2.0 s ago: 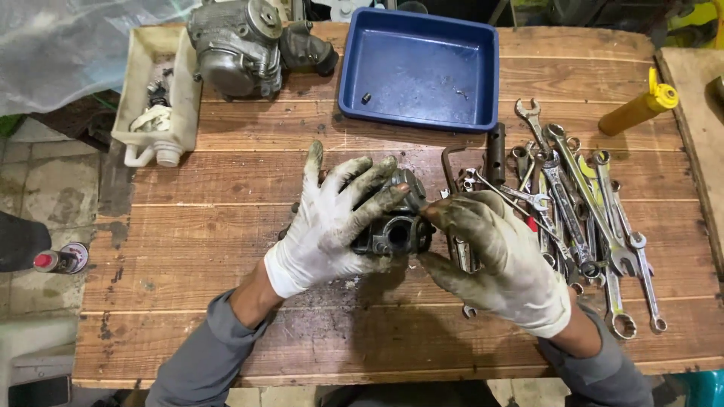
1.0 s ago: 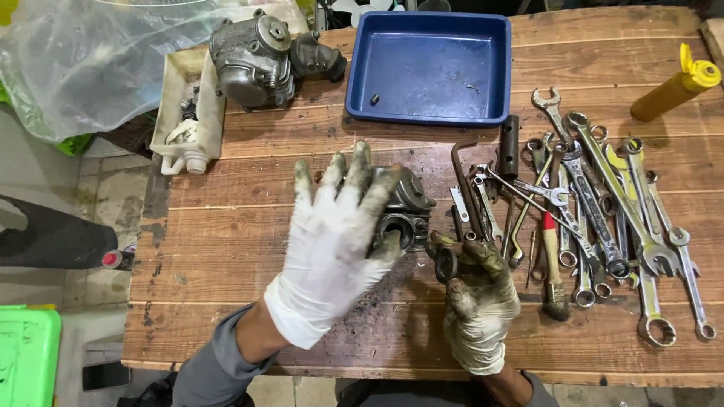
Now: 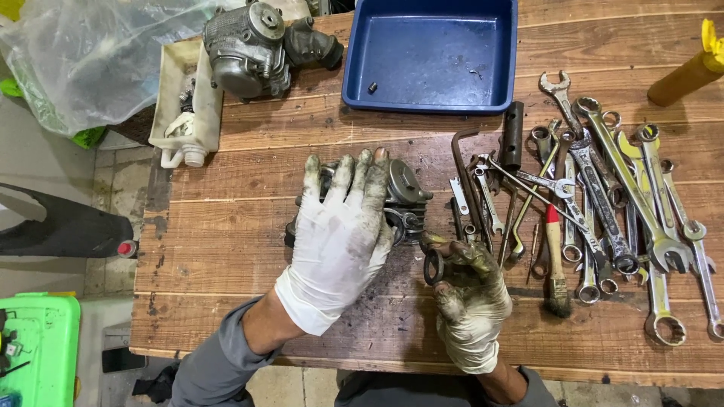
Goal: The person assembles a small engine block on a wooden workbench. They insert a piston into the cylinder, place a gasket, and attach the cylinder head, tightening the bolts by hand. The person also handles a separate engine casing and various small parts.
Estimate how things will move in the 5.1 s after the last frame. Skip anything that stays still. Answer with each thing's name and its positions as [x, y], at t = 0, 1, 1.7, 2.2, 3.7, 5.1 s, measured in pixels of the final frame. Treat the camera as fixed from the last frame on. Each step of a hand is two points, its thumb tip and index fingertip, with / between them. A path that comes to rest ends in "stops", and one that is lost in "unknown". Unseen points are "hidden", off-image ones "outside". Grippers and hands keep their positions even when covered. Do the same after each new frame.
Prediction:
small dark gasket ring: [432, 267] [423, 249] [381, 230] [384, 228] stops
left hand: [390, 226]/[379, 154] [355, 217]/[375, 171] [363, 251]/[368, 215] [364, 243]/[368, 214] [383, 255]/[382, 201] [398, 250]/[394, 212]
right hand: [439, 281]/[458, 247] [420, 268]/[491, 208] [380, 250]/[394, 188] [388, 252]/[397, 198] [423, 252]/[431, 229] [416, 257]/[410, 235]

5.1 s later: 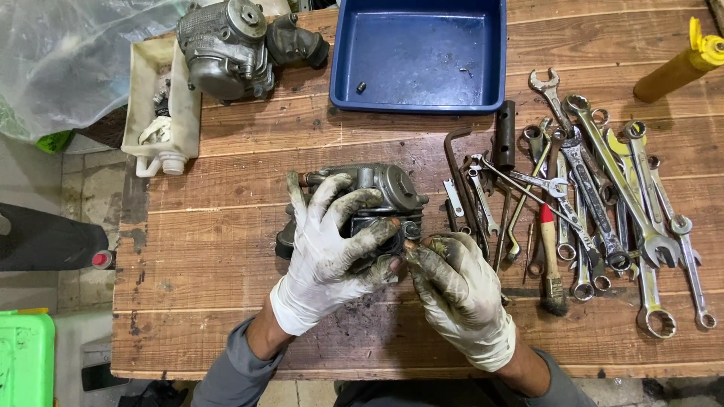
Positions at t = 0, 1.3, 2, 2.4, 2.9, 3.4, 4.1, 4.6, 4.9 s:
left hand: [399, 262]/[394, 223] [400, 263]/[393, 221] [399, 260]/[387, 222] [398, 270]/[387, 221] [394, 260]/[387, 223] [376, 247]/[362, 180] [394, 223]/[374, 164] [393, 223]/[369, 170] [394, 225]/[369, 172]
right hand: [418, 268]/[411, 247] [420, 264]/[417, 246] [405, 265]/[404, 229] [420, 274]/[404, 228] [415, 268]/[403, 224] [412, 235]/[437, 160] [386, 224]/[410, 180] [378, 222]/[408, 177] [387, 222]/[417, 183]

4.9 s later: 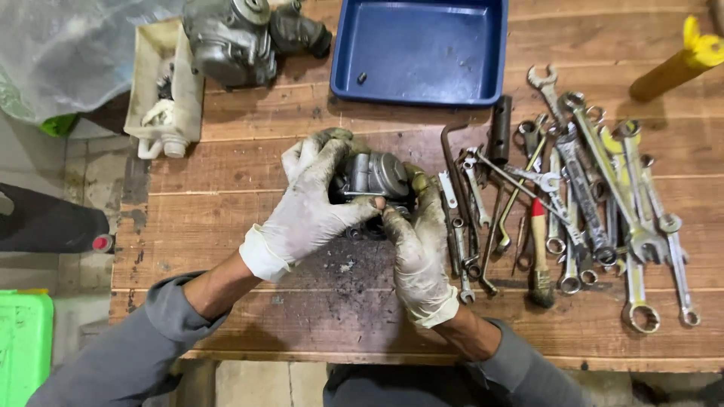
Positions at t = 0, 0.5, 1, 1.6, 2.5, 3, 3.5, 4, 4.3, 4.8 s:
grey metal cylinder head with spark plug: [365, 190] [359, 194] [355, 190] [360, 191] [352, 203] [349, 194] [357, 189] [366, 184] [349, 175] [307, 171]
small dark gasket ring: hidden [376, 218] hidden hidden [377, 217] [387, 208] [400, 191] [402, 188] [380, 162] [304, 135]
left hand: [384, 205]/[361, 153] [368, 229]/[378, 181] [372, 211]/[379, 158] [380, 207]/[375, 153] [325, 246]/[302, 132] [353, 250]/[309, 151] [332, 207]/[332, 189] [368, 237]/[378, 167] [364, 213]/[353, 139] [314, 185]/[278, 119]
right hand: [378, 203]/[409, 166] [393, 216]/[411, 164] [387, 200]/[418, 166] [363, 208]/[399, 162] [393, 247]/[417, 198] [399, 220]/[413, 184] [410, 204]/[409, 167] [404, 205]/[402, 170] [395, 191]/[393, 149] [354, 164]/[337, 118]

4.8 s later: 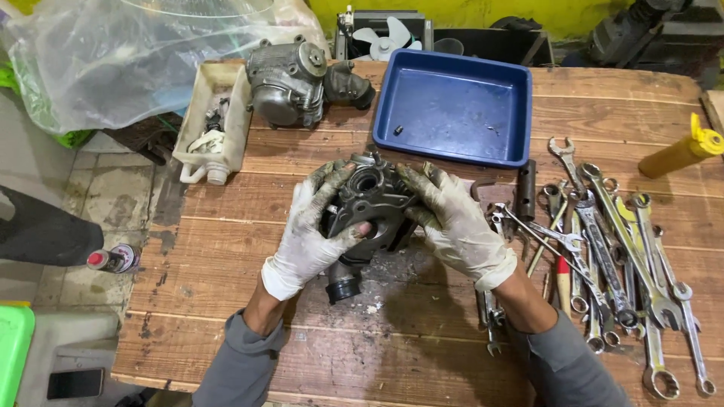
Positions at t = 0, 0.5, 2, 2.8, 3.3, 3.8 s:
grey metal cylinder head with spark plug: [371, 215] [353, 208] [373, 226] stops
small metal dowel pin: [398, 130] [398, 130] [398, 130] hidden hidden [425, 158]
left hand: [372, 227]/[350, 166] [348, 213]/[323, 164] [337, 237]/[325, 178] [343, 235]/[329, 177] [340, 235]/[329, 176] [343, 229]/[329, 180]
right hand: [405, 212]/[397, 171] [381, 199]/[375, 162] [411, 147]/[403, 136] [402, 133]/[393, 128] [405, 123]/[402, 119] [426, 166]/[422, 151]

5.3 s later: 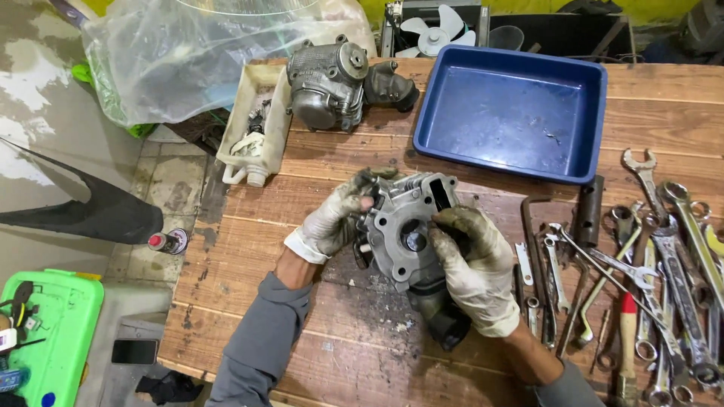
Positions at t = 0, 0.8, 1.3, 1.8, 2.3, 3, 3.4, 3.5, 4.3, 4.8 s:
grey metal cylinder head with spark plug: [409, 230] [410, 223] [409, 225] [410, 230] [414, 220] [425, 238] [422, 240] [422, 240] [428, 236] [429, 238]
small metal dowel pin: [430, 225] [430, 221] [425, 220] [434, 221] [473, 210] [484, 280] stops
left hand: [373, 197]/[379, 168] [374, 203]/[398, 177] [377, 205]/[398, 180] [343, 198]/[368, 194] [366, 215]/[401, 177] [373, 233]/[409, 200] [366, 235]/[404, 202] [365, 236]/[399, 203] [371, 232]/[410, 197] [372, 231]/[408, 200]
right hand: [433, 232]/[439, 217] [436, 232]/[440, 220] [430, 231]/[435, 219] [437, 231]/[444, 219] [471, 217]/[485, 203] [482, 290]/[497, 276] [482, 288]/[495, 276] [481, 291]/[503, 271] [480, 285]/[490, 273] [481, 289]/[494, 276]

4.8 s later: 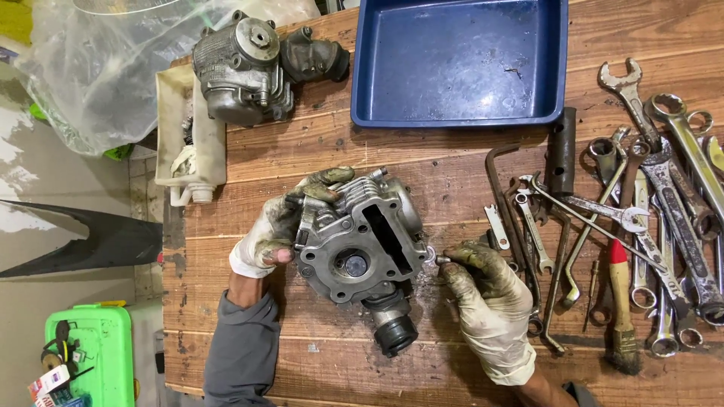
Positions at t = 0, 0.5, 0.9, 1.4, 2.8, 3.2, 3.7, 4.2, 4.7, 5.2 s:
grey metal cylinder head with spark plug: [361, 243] [360, 243] [360, 244] [368, 256] [365, 253] [364, 252] [368, 253] [363, 253] [358, 257] [357, 258]
small metal dowel pin: [442, 260] [442, 259] [448, 255] [442, 233] [389, 237] [427, 228] [448, 235] [386, 238] [382, 240] hidden
left hand: [287, 255]/[332, 203] [287, 258]/[334, 202] [295, 259]/[339, 199] [310, 278]/[350, 205] [320, 275]/[348, 205] [319, 274]/[350, 201] [319, 277]/[352, 208] [320, 275]/[349, 203] [317, 275]/[347, 206] [317, 279]/[348, 211]
right hand: [448, 272]/[459, 256] [447, 271]/[456, 256] [450, 268]/[465, 251] [450, 245]/[461, 227] [401, 244]/[399, 237] [435, 228]/[436, 224] [450, 238]/[455, 231] [399, 243]/[399, 237] [389, 243]/[392, 229] [389, 241]/[388, 233]

